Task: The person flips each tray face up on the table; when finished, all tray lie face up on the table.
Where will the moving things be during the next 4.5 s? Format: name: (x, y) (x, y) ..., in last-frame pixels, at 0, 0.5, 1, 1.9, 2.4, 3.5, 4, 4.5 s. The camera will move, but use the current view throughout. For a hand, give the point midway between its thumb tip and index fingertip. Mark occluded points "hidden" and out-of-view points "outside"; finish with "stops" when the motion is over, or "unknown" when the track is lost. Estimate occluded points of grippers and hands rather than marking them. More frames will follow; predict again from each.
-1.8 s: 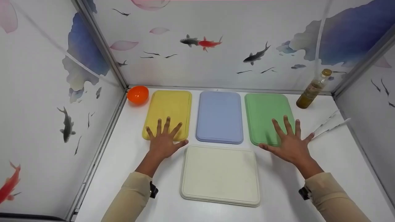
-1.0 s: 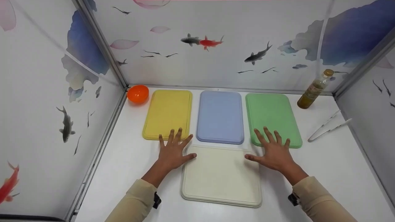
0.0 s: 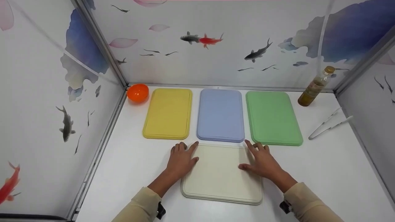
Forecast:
cream tray: (222, 173) (222, 171) (215, 161) (216, 150) (222, 148) (229, 149) (231, 150) (233, 152)
left hand: (201, 150) (197, 146) (192, 132) (208, 119) (220, 117) (231, 118) (235, 122) (236, 131)
right hand: (245, 154) (246, 153) (243, 150) (230, 146) (228, 146) (234, 118) (230, 108) (233, 109)

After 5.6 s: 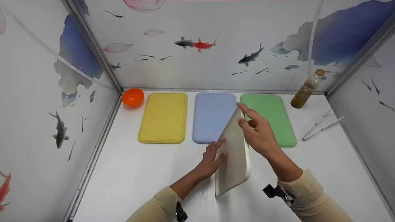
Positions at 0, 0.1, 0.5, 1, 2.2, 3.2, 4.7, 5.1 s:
cream tray: (233, 153) (233, 152) (234, 148) (228, 146) (220, 168) (218, 170) stops
left hand: (228, 145) (228, 143) (223, 138) (218, 135) (211, 152) (210, 156) stops
right hand: (241, 111) (243, 110) (255, 108) (254, 111) (239, 153) (236, 158) stops

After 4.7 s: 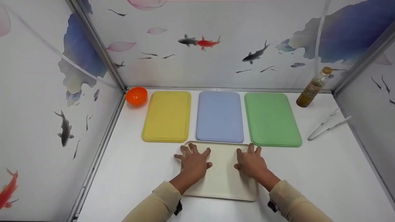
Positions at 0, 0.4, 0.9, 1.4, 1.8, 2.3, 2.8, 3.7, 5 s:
yellow tray: (167, 116) (167, 116) (167, 116) (167, 116) (167, 116) (168, 115) (166, 112) (166, 102) (178, 97)
left hand: (213, 156) (213, 156) (213, 155) (182, 131) (159, 124) (157, 124) (153, 119) (157, 110) (166, 105)
right hand: (240, 159) (240, 159) (239, 159) (210, 136) (189, 132) (181, 134) (180, 135) (178, 134) (171, 97)

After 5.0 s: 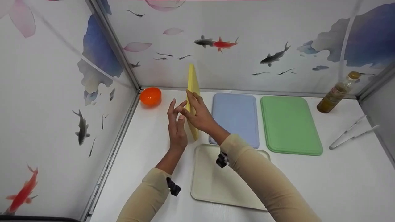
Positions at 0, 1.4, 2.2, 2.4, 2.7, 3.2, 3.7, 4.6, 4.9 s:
yellow tray: (194, 101) (199, 100) (199, 98) (196, 96) (194, 97) (190, 102) (186, 108) (181, 115) (180, 115)
left hand: (182, 108) (202, 110) (203, 111) (201, 110) (194, 110) (183, 110) (178, 110) (177, 117) (177, 119)
right hand: (186, 100) (196, 100) (206, 99) (205, 100) (201, 103) (198, 116) (198, 122) (193, 128) (193, 129)

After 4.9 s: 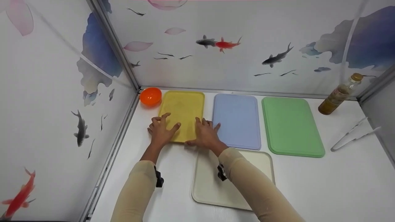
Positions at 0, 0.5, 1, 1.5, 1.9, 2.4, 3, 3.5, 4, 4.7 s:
light blue tray: (236, 121) (236, 121) (236, 121) (236, 121) (236, 121) (236, 121) (237, 120) (235, 117) (235, 111) (238, 105)
left hand: (178, 120) (179, 123) (186, 120) (206, 122) (217, 124) (226, 127) (226, 125) (224, 121) (225, 112) (232, 104)
right hand: (194, 131) (195, 133) (202, 129) (224, 125) (239, 127) (250, 134) (251, 134) (251, 130) (251, 124) (249, 120)

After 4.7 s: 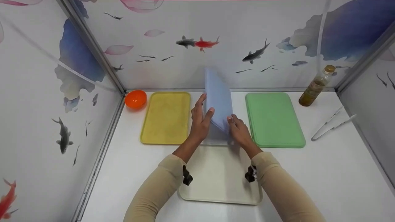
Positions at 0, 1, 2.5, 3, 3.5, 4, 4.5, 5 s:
light blue tray: (218, 102) (224, 100) (229, 96) (231, 97) (231, 97) (229, 97) (224, 93) (221, 98)
left hand: (212, 101) (226, 99) (233, 102) (230, 108) (230, 115) (228, 114) (221, 111) (215, 110)
right hand: (233, 116) (233, 116) (231, 95) (232, 95) (239, 93) (246, 91) (237, 98) (235, 112)

